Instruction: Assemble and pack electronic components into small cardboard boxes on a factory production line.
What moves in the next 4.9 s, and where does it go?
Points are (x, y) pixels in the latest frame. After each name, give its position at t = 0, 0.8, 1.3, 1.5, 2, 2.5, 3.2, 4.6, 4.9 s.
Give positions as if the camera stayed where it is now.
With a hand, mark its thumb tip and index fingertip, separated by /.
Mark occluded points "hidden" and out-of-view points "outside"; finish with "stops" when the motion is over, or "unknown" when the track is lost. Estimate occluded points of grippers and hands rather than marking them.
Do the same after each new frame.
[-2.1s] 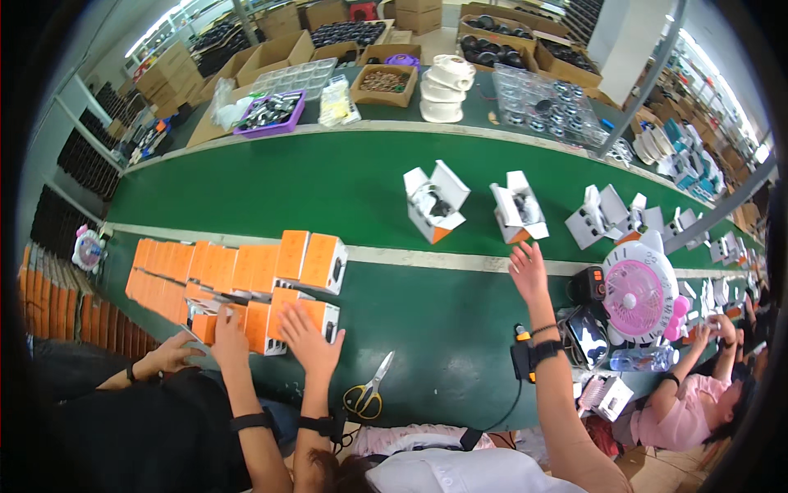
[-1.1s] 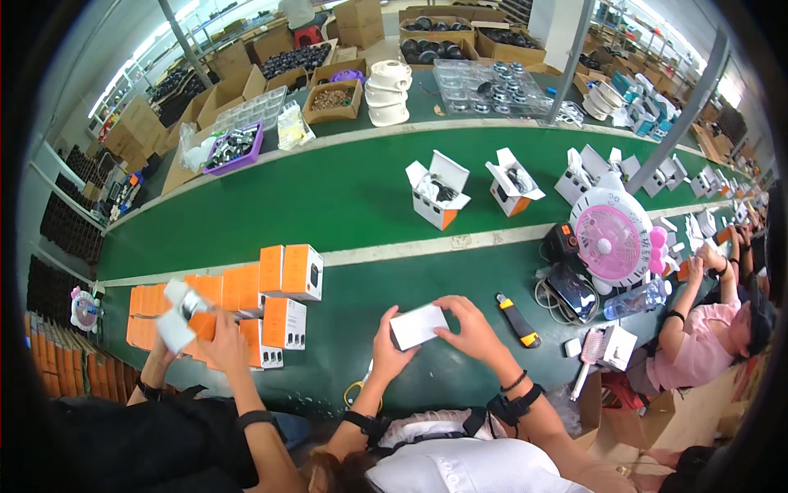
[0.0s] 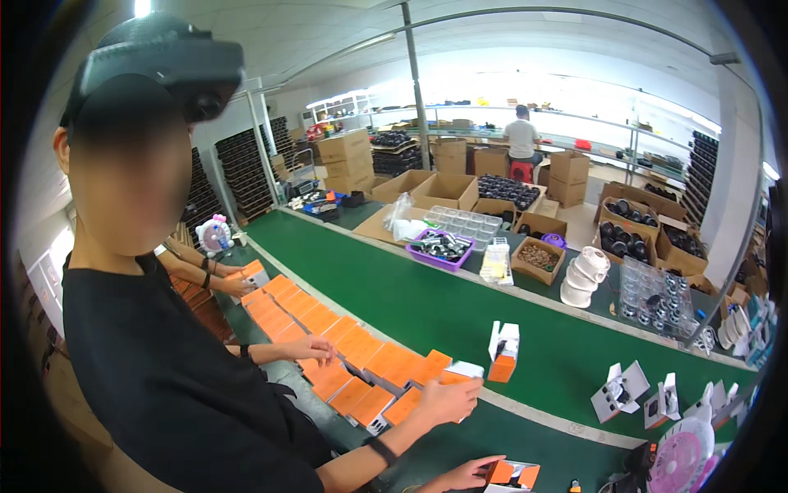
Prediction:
orange and white product box: (511, 477) (507, 469) (505, 480) (503, 476) (521, 358) (618, 397) stops
orange and white product box: (404, 408) (404, 408) (404, 408) (404, 408) (405, 404) (440, 438) (507, 465) (502, 459) (503, 468)
left hand: (498, 482)/(504, 465) (488, 466)/(491, 454) (474, 466)/(481, 459) (476, 460)/(486, 453) (418, 412)/(405, 387) (438, 444)/(451, 427) (498, 475)/(513, 450) (496, 474)/(511, 460) (495, 477)/(509, 460)
right hand: outside (522, 466)/(533, 457) (534, 477)/(528, 471) (534, 470)/(524, 467) (537, 377)/(536, 371) (502, 455)/(514, 429) (507, 483)/(527, 458) (494, 476)/(513, 455) (507, 484)/(522, 458)

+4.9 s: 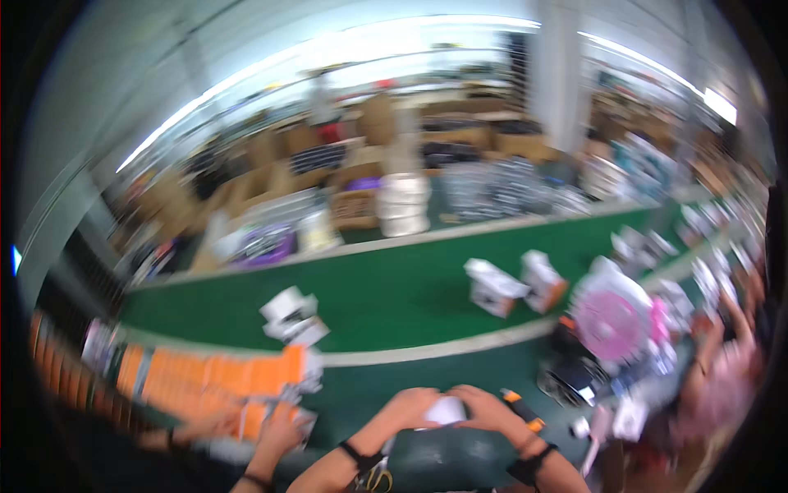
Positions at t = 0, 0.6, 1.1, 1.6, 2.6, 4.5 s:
orange and white product box: (446, 409) (450, 405) (445, 406) (415, 406) (426, 411) hidden
left hand: (439, 425)/(441, 402) (442, 418)/(453, 394) (444, 422)/(445, 407) (402, 374)/(402, 380) (400, 407)/(403, 408) (387, 423)/(379, 396)
right hand: (456, 425)/(450, 396) (454, 419)/(450, 391) (445, 422)/(444, 396) (414, 408)/(433, 392) (445, 413)/(438, 408) (397, 429)/(399, 397)

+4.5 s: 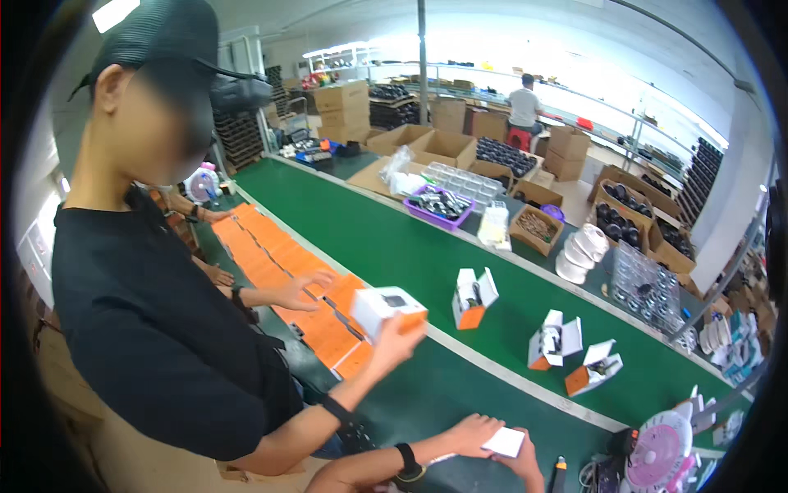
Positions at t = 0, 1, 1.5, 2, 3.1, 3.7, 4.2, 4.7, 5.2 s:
orange and white product box: (505, 442) (516, 475) (503, 482) (499, 479) (498, 485) (490, 483) (491, 484) (503, 476) (502, 484)
left hand: (490, 450)/(502, 422) (503, 464)/(517, 455) (486, 417)/(495, 391) (479, 464)/(496, 438) (475, 490)/(505, 472) (471, 492)/(495, 468) outside/(495, 457) (484, 471)/(481, 456) (463, 475)/(470, 482)
right hand: (491, 459)/(513, 432) (496, 489)/(519, 467) outside/(519, 473) (500, 492)/(517, 468) outside/(511, 476) outside/(499, 473) (504, 483)/(508, 473) (549, 463)/(537, 468) (520, 491)/(516, 490)

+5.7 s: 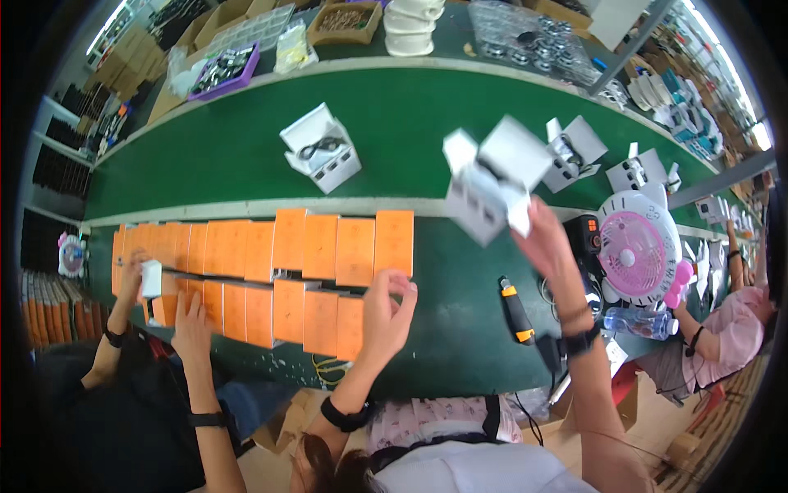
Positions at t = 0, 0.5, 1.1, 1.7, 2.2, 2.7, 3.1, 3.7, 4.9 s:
orange and white product box: (492, 185) (634, 213) stops
orange and white product box: (352, 328) (359, 322) (443, 274) (440, 291) (449, 285) (454, 288) (463, 294) (471, 289) (543, 133)
orange and white product box: (394, 244) (394, 244) (394, 244) (394, 244) (394, 244) (394, 244) (394, 244) (394, 244) (399, 301)
left hand: (412, 288)/(404, 280) (379, 335)/(350, 301) (412, 355)/(390, 325) (457, 340)/(419, 299) (453, 348)/(418, 306) (441, 328)/(415, 324) (410, 329)/(412, 329) (406, 307)/(406, 311) (397, 323)/(387, 284)
right hand: (532, 207)/(521, 204) (433, 236)/(447, 200) (453, 285)/(471, 279) (435, 330)/(455, 293) (460, 292)/(465, 288) (499, 267)/(488, 279) (455, 337)/(474, 322) (475, 326)/(468, 325) (415, 316)/(402, 275)

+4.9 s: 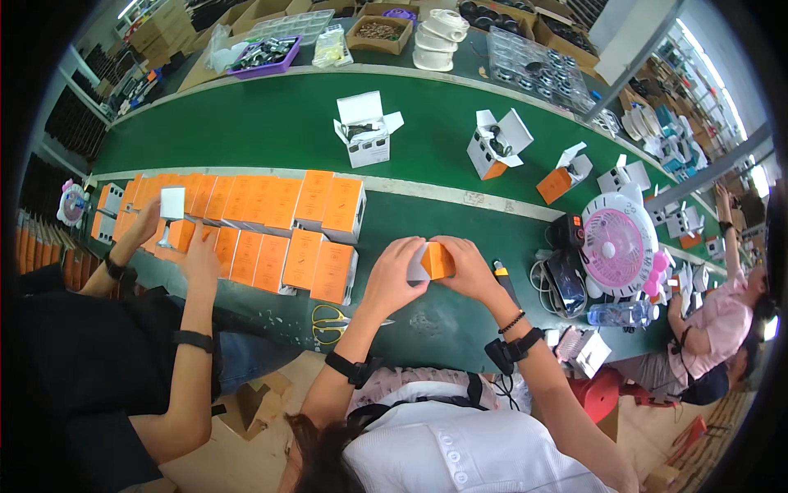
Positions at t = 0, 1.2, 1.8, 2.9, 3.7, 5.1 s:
orange and white product box: (430, 261) (445, 290) (439, 292) (432, 293) (440, 303) (439, 300)
left hand: (426, 281)/(424, 241) (448, 305)/(436, 272) (446, 309)/(436, 276) (399, 276)/(400, 263) (398, 295)/(404, 260) (385, 274)/(386, 270)
right hand: (439, 281)/(434, 241) (457, 303)/(459, 274) (449, 300)/(455, 275) (443, 287)/(462, 271) (459, 280)/(448, 290) (453, 277)/(442, 281)

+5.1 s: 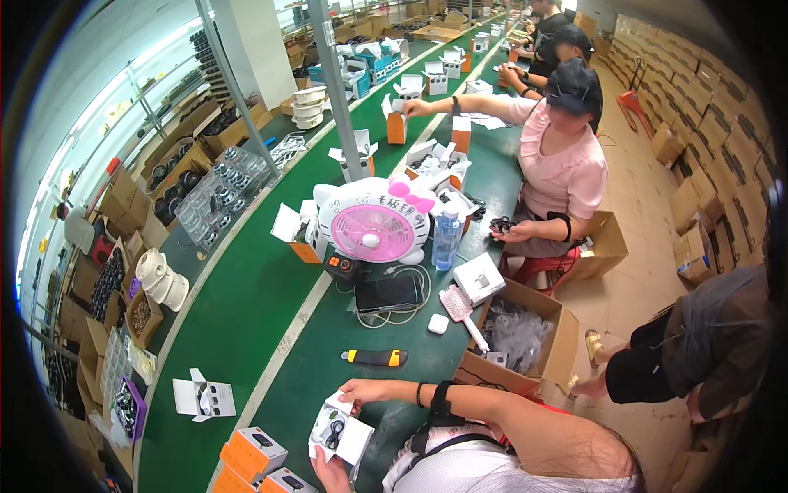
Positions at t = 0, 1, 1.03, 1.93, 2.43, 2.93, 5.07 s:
orange and white product box: (340, 431) (265, 370) (263, 359) (278, 254) stops
orange and white product box: (283, 484) hidden hidden (285, 484) (307, 462) (348, 417) (350, 429)
left hand: (318, 444)/(319, 436) (313, 465)/(331, 461) (315, 466)/(333, 462) (322, 483)/(284, 481) (320, 470)/(292, 463) (361, 435)/(330, 413) (337, 444)/(319, 433)
right hand: (337, 400)/(339, 408) (304, 347)/(296, 344) (301, 339)/(293, 336) (353, 371)/(349, 365) (366, 395)/(359, 383) (369, 411)/(349, 392) (382, 433)/(360, 421)

